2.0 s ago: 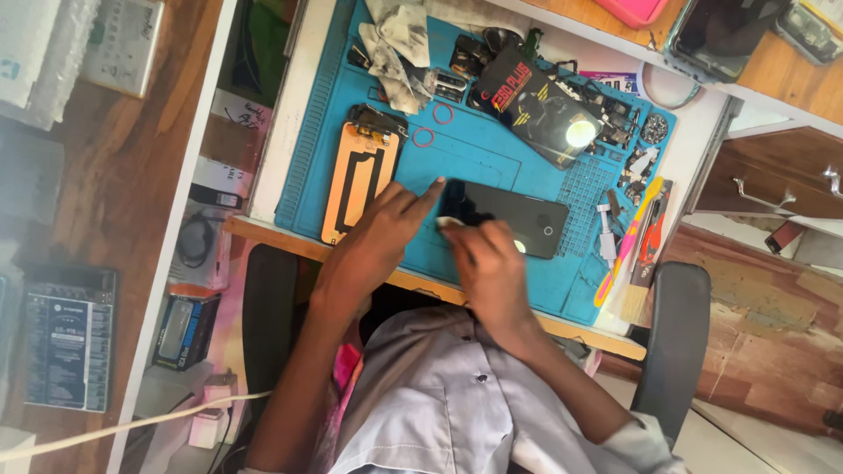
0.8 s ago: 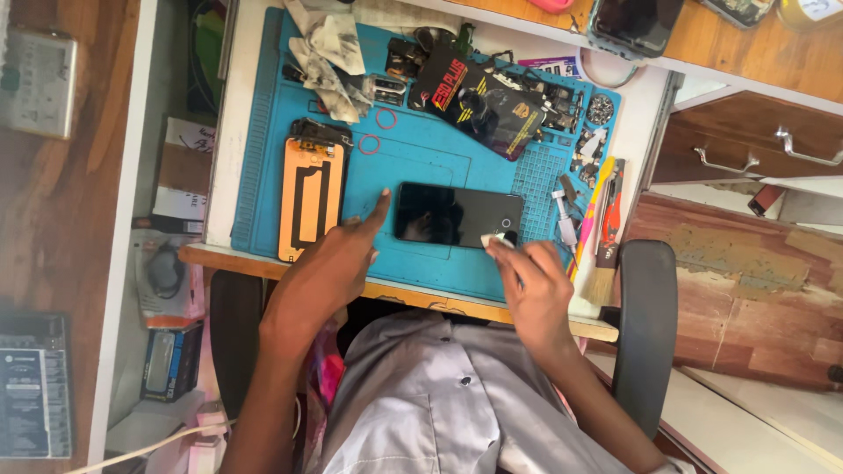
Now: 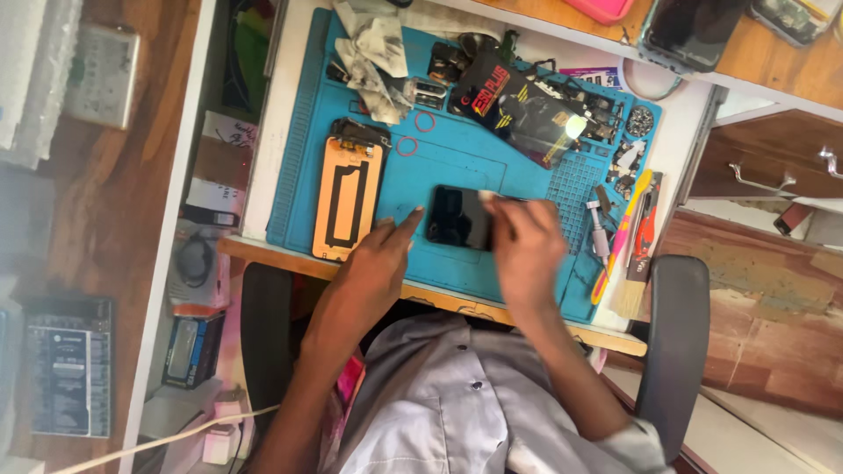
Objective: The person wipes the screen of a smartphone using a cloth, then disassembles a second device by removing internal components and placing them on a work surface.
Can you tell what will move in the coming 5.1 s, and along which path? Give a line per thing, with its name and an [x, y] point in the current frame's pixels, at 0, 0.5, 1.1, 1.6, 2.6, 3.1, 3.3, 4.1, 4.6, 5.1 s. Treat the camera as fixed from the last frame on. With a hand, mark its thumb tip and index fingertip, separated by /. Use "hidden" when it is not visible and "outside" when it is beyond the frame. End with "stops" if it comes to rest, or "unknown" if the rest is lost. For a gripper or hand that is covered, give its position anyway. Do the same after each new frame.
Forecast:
small white cleaning wipe: [486, 196] [525, 190] [489, 189] [445, 184] [473, 196] [557, 210] [546, 211] [483, 221] [419, 205] [438, 197]
left hand: [408, 247]/[417, 208] [414, 255]/[403, 252] [387, 259]/[399, 244] [375, 256]/[404, 223] [431, 252]/[424, 209] [436, 261]/[421, 212] [440, 260]/[425, 210] [441, 258]/[423, 214] [434, 247]/[420, 215] [436, 258]/[409, 197]
right hand: [494, 208]/[494, 196] [532, 199]/[534, 187] [499, 202]/[495, 187] [469, 198]/[453, 185] [481, 210]/[477, 198] [559, 218]/[566, 209] [551, 217]/[557, 208] [504, 233]/[495, 219] [441, 215]/[425, 201] [457, 211]/[445, 197]

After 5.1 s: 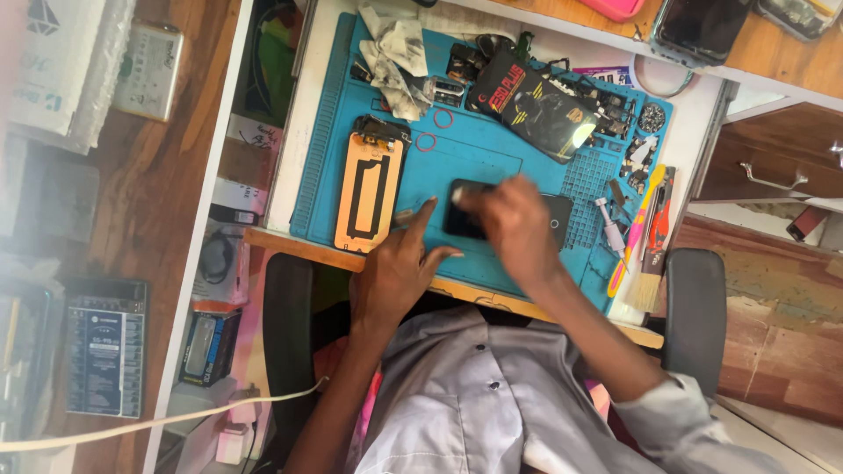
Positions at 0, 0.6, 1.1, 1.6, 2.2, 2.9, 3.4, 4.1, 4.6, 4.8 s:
small white cleaning wipe: [458, 195] [497, 208] [542, 225] [535, 230] [554, 227] [551, 190] [525, 192] [456, 215] [473, 184] [441, 205]
right hand: [477, 208]/[465, 194] [490, 223]/[494, 205] [546, 234]/[551, 220] [546, 241]/[542, 224] [562, 243]/[557, 226] [560, 200]/[560, 191] [530, 210]/[531, 200] [468, 230]/[465, 217] [485, 200]/[480, 183] [458, 221]/[446, 202]

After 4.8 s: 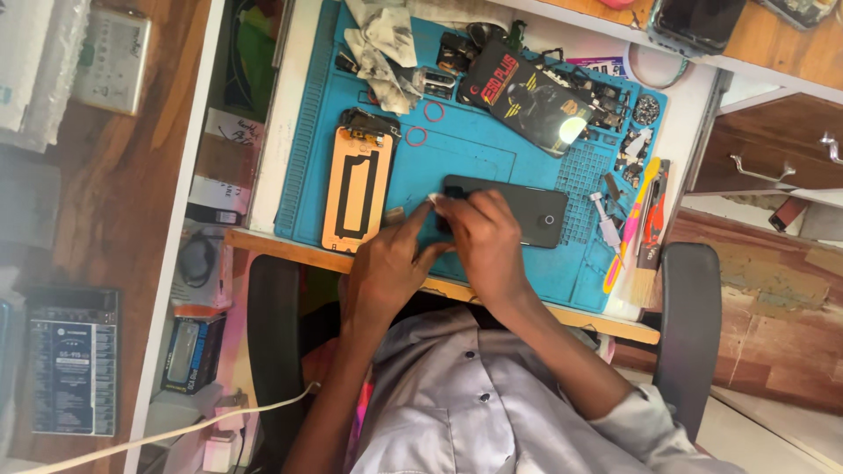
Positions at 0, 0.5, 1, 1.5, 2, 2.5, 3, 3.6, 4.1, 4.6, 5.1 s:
small white cleaning wipe: [433, 199] [434, 198] [490, 218] [444, 218] [433, 232] [432, 213] [491, 183] [547, 188] [538, 205] [527, 215] [479, 191]
right hand: [451, 215]/[439, 195] [454, 219]/[440, 198] [502, 235]/[496, 226] [456, 233]/[445, 215] [447, 244]/[436, 224] [444, 230]/[434, 214] [497, 196]/[498, 188] [551, 198]/[554, 189] [543, 219]/[542, 206] [542, 226]/[535, 216] [490, 209]/[487, 197]

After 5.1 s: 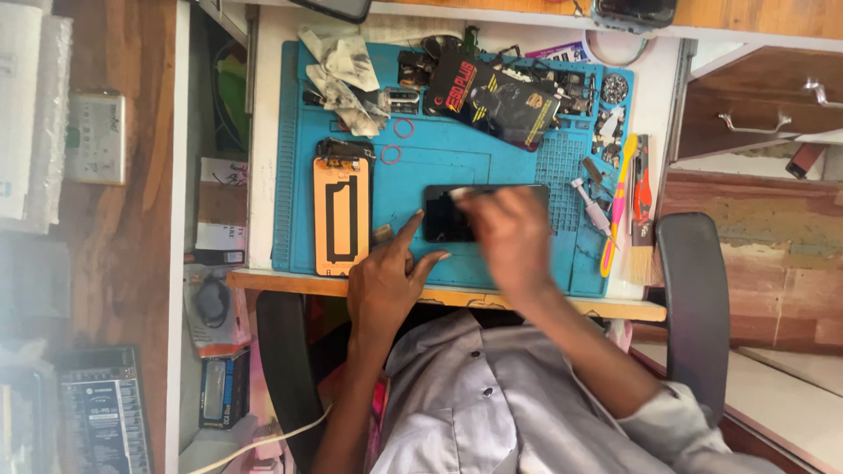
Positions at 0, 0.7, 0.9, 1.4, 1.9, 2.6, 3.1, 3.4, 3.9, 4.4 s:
small white cleaning wipe: [460, 194] [460, 221] [432, 226] [446, 182] [457, 234] [420, 194] [499, 222] [436, 192] [507, 186] [420, 203]
left hand: [445, 257]/[416, 214] [445, 257]/[419, 214] [442, 256]/[418, 212] [443, 255]/[414, 209] [444, 257]/[408, 204] stops
right hand: [473, 209]/[468, 198] [469, 237]/[465, 225] [452, 241]/[441, 226] [459, 198]/[451, 185] [479, 235]/[462, 235] [442, 195]/[426, 189] [528, 222]/[504, 226] [467, 184]/[446, 193] [542, 187]/[513, 190] [438, 197]/[422, 202]

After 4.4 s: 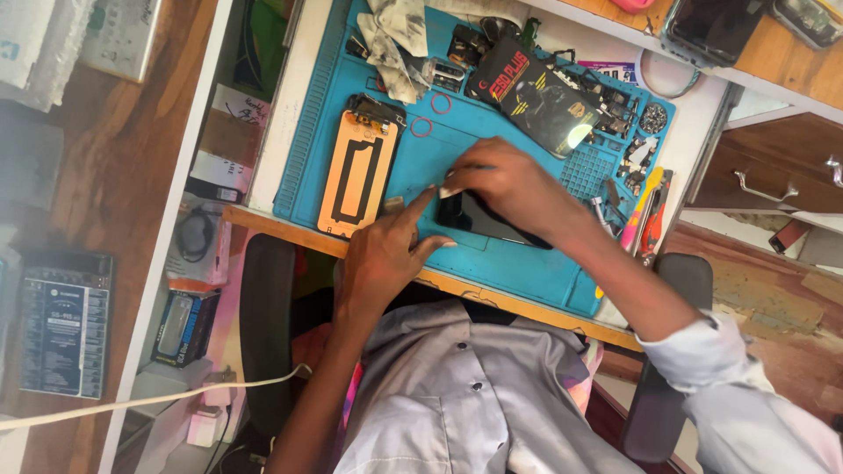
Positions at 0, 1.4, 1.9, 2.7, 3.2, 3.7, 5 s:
small white cleaning wipe: [448, 190] [559, 230] [526, 204] [645, 130] stops
black ESD Plus screen protector pack: [536, 96] [536, 96] [536, 96] [531, 94] [534, 198] [477, 194] [532, 214]
left hand: [451, 243]/[431, 187] [449, 245]/[430, 188] [449, 246]/[431, 190] [451, 242]/[432, 189] [425, 223]/[436, 191] [423, 223]/[435, 190] [436, 219]/[440, 189]
right hand: [464, 187]/[447, 188] [587, 231]/[567, 230] [553, 198]/[529, 197] [518, 115]/[547, 63] [524, 196]/[535, 165] [468, 185]/[489, 166] [527, 204]/[554, 193]

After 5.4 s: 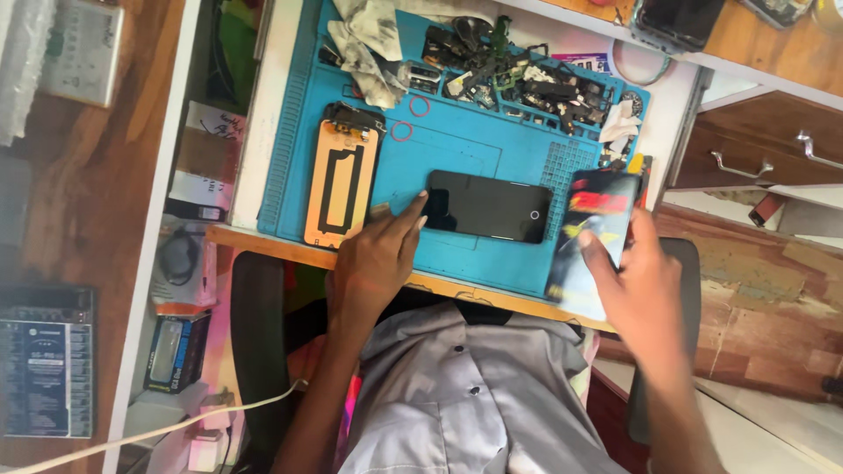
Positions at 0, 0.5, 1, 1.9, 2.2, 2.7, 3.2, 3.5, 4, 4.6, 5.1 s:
black ESD Plus screen protector pack: [593, 241] [671, 437] [571, 226] [478, 228] [608, 441] [581, 225] [570, 225] [528, 215] [479, 201] [634, 436] [533, 268]
left hand: [423, 222]/[425, 194] [415, 222]/[419, 193] [407, 224]/[421, 191] [395, 226]/[398, 199] [401, 221]/[402, 204] [399, 216]/[388, 222] [393, 221]/[391, 210] [381, 216]/[366, 225] [298, 214]/[294, 206] [321, 238]/[308, 251] [465, 224]/[478, 235]
right hand: [583, 246]/[603, 221] [703, 458]/[639, 415] [565, 215]/[579, 214] [470, 223]/[471, 197] [658, 470]/[619, 405] [573, 217]/[579, 203] [564, 214]/[585, 214] [519, 205]/[553, 194] [482, 191]/[473, 170] [661, 440]/[618, 417] [537, 258]/[518, 226]

